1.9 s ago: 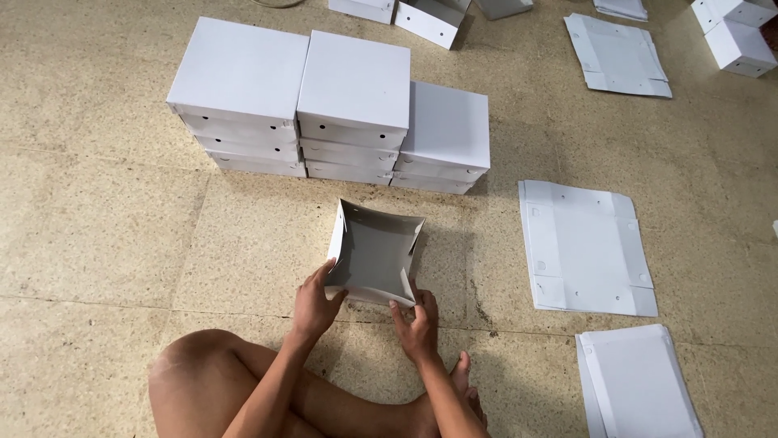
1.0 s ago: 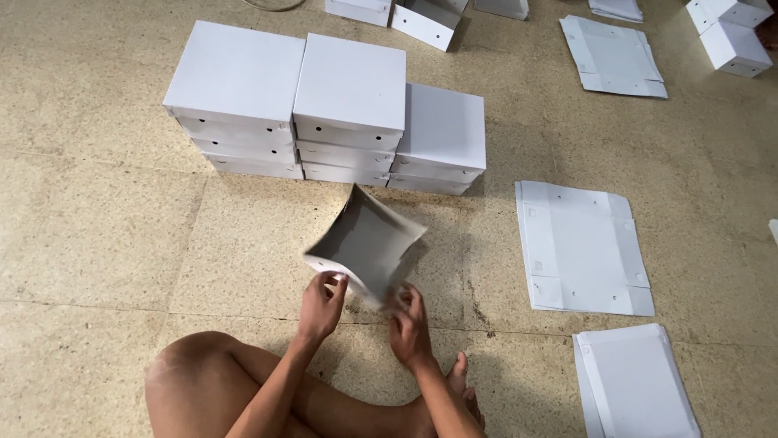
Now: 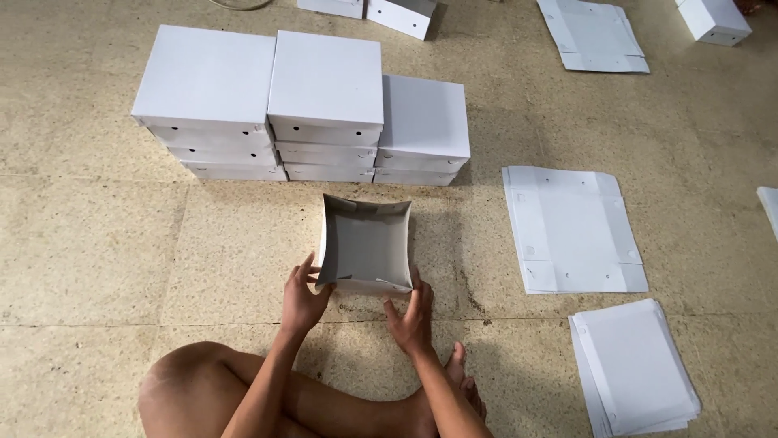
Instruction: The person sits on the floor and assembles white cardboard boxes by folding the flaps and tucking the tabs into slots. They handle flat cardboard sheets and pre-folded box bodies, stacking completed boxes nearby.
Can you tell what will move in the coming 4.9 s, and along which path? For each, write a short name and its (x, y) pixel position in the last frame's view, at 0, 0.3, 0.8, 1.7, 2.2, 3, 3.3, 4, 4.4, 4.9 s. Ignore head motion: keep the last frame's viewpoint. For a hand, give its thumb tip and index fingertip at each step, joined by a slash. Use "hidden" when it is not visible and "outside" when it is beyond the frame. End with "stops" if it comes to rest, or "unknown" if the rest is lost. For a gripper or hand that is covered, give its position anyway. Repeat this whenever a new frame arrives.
open white cardboard box body with grey interior: (366, 246) (365, 248) (365, 248) (348, 245) (354, 244) (260, 222) (255, 201) stops
left hand: (334, 288)/(313, 256) (344, 291)/(325, 258) (341, 288)/(323, 255) (326, 271)/(313, 271) (307, 248)/(275, 233) (279, 271)/(233, 283) (275, 267)/(227, 271) (318, 285)/(315, 260) (515, 327)/(544, 310) (580, 390)/(605, 369)
right hand: (388, 302)/(415, 269) (387, 292)/(400, 280) (385, 293)/(404, 272) (406, 299)/(397, 301) (359, 324)/(387, 278) (300, 266)/(311, 246) (304, 266)/(300, 247) (492, 309)/(496, 310) (477, 311)/(484, 299) (497, 308)/(500, 308)

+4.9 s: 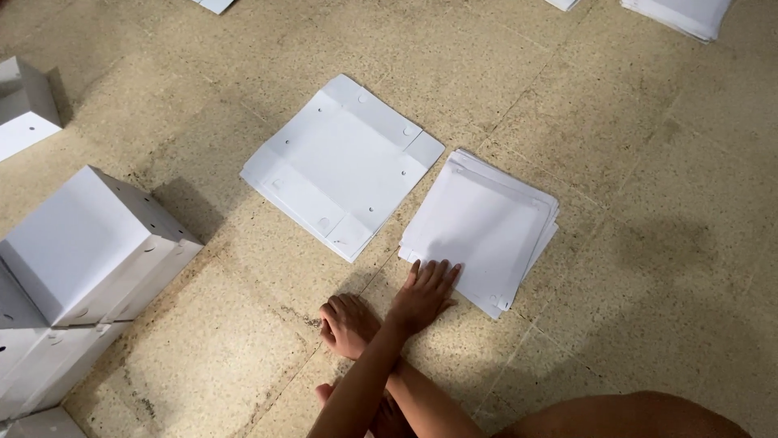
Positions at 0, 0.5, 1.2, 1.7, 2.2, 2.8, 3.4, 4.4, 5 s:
white cardboard lid sheet with grey underside: (479, 231) (471, 252) (468, 269) (471, 285) (472, 303) (454, 282) (219, 391) (234, 397) (231, 395)
left hand: (457, 302)/(459, 266) (453, 309)/(457, 281) (457, 322)/(470, 291) (466, 327)/(463, 307) (435, 335)/(447, 308) (414, 316)/(410, 293) (166, 423)/outside (234, 421)/(197, 406) (237, 419)/(194, 410)

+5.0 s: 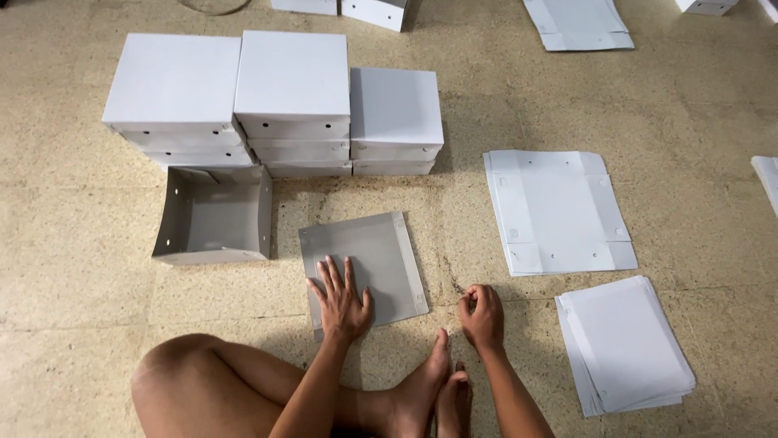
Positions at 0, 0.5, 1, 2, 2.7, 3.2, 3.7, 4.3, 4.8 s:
left hand: (367, 292)/(347, 259) (362, 294)/(349, 260) (363, 291)/(352, 258) (364, 291)/(352, 258) (362, 292)/(352, 258) (398, 298)/(379, 269) (403, 306)/(396, 273) (404, 305)/(403, 277) (404, 306)/(403, 277)
right hand: (467, 297)/(469, 297) (470, 300)/(472, 299) (433, 274)/(420, 251) (415, 283)/(409, 259) (402, 271)/(398, 264) (400, 268)/(393, 260) (398, 266)/(396, 256) (404, 276)/(398, 263) (402, 300)/(399, 267)

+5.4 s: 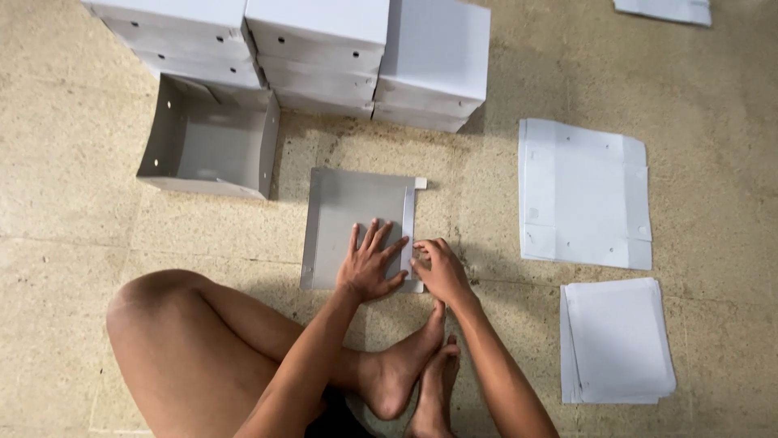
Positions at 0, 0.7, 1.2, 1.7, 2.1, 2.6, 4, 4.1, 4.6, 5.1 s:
left hand: (408, 275)/(410, 238) (406, 276)/(407, 241) (406, 275)/(405, 242) (405, 277)/(406, 242) (405, 277)/(406, 242) (405, 276)/(406, 241) (405, 281)/(408, 239) (405, 280)/(408, 239) (400, 282)/(405, 239) (355, 250)/(360, 224)
right hand: (411, 262)/(415, 247) (410, 260)/(411, 259) (413, 199)/(413, 198) (412, 205)/(432, 192) (409, 204)/(411, 188) (410, 203)/(415, 185) (408, 288)/(429, 237) (405, 288)/(431, 234) (410, 281)/(414, 231) (406, 284)/(405, 235)

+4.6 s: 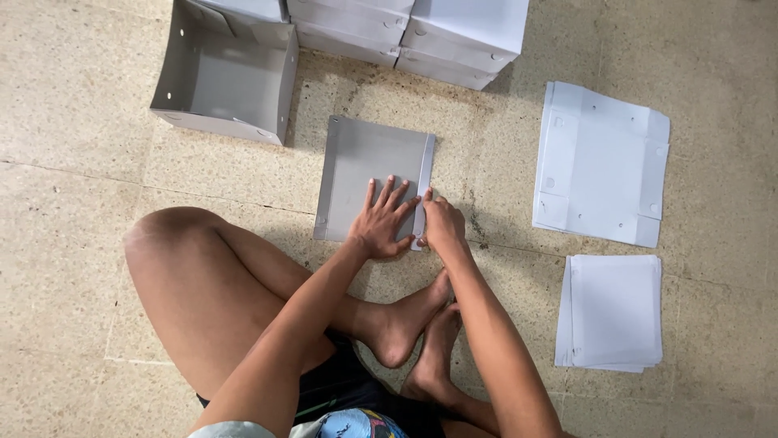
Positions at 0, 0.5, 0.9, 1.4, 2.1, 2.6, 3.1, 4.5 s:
white cardboard lid sheet with grey underside: (374, 184) (376, 180) (377, 162) (380, 146) (378, 145) (383, 146) (385, 147) (386, 138)
left hand: (414, 240)/(421, 198) (372, 205)/(378, 179) (336, 184)/(329, 158) (341, 187)/(316, 164) (340, 194)/(330, 184) (339, 199)/(331, 181) (350, 198)/(347, 173) (344, 182)/(339, 182)
right hand: (420, 241)/(427, 192) (418, 242)/(420, 194) (421, 221)/(429, 177) (429, 199)/(423, 176) (426, 203)/(421, 178) (427, 205)/(424, 179) (427, 205)/(423, 182) (345, 174)/(343, 173)

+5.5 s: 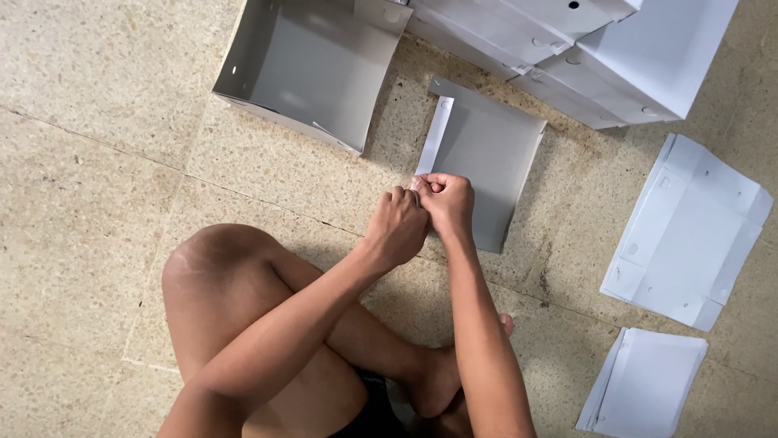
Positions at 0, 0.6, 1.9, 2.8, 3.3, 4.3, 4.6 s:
white cardboard lid sheet with grey underside: (477, 168) (478, 163) (479, 170) (474, 173) (455, 201) stops
left hand: (422, 228)/(411, 212) (419, 228)/(412, 222) (420, 214)/(421, 194) (424, 217)/(417, 186) (416, 188)/(399, 176) (410, 176)/(417, 140) (415, 176)/(421, 136)
right hand: (415, 183)/(418, 180) (424, 142)/(421, 141) (428, 135)/(431, 136) (434, 112)/(434, 111) (519, 186)/(522, 169) (506, 183)/(513, 147) (503, 183)/(507, 146)

